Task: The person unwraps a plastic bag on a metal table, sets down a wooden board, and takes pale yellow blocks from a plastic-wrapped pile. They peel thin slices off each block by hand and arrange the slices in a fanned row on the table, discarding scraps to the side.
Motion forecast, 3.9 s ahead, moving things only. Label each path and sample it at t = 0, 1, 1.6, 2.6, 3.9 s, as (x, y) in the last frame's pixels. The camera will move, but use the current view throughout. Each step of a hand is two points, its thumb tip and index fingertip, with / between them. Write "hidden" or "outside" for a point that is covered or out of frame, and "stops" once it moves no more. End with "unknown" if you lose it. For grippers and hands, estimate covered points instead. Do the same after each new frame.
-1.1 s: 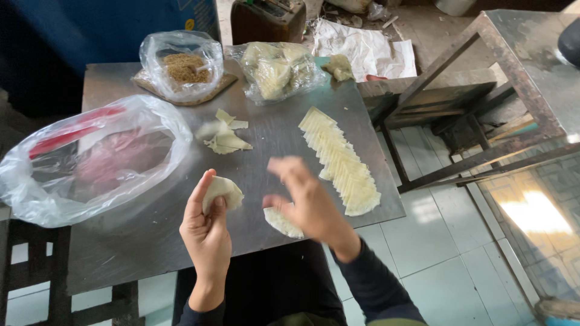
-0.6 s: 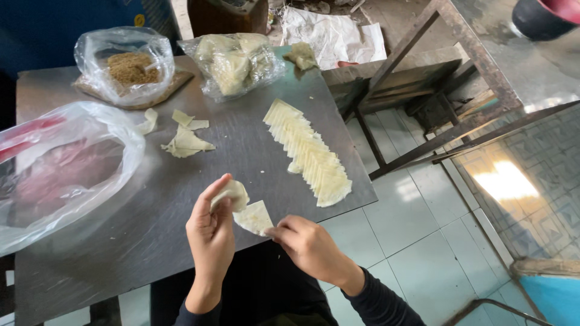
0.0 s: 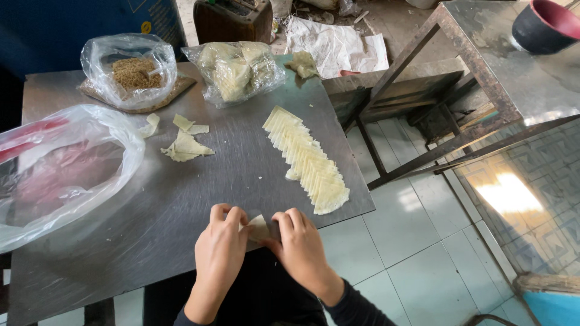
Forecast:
pale yellow block of slices: hidden (210, 158) (163, 156) hidden hidden
thin pale yellow slice: (258, 228) (242, 144) (204, 138) (327, 196) (328, 196)
left hand: (248, 227)/(241, 221) (224, 138)/(231, 133) (180, 139)/(188, 125) (318, 201)/(309, 197) (319, 203)/(309, 194)
right hand: (265, 238)/(274, 219) (257, 150)/(257, 142) (229, 144)/(221, 129) (339, 187)/(339, 183) (339, 189)/(342, 187)

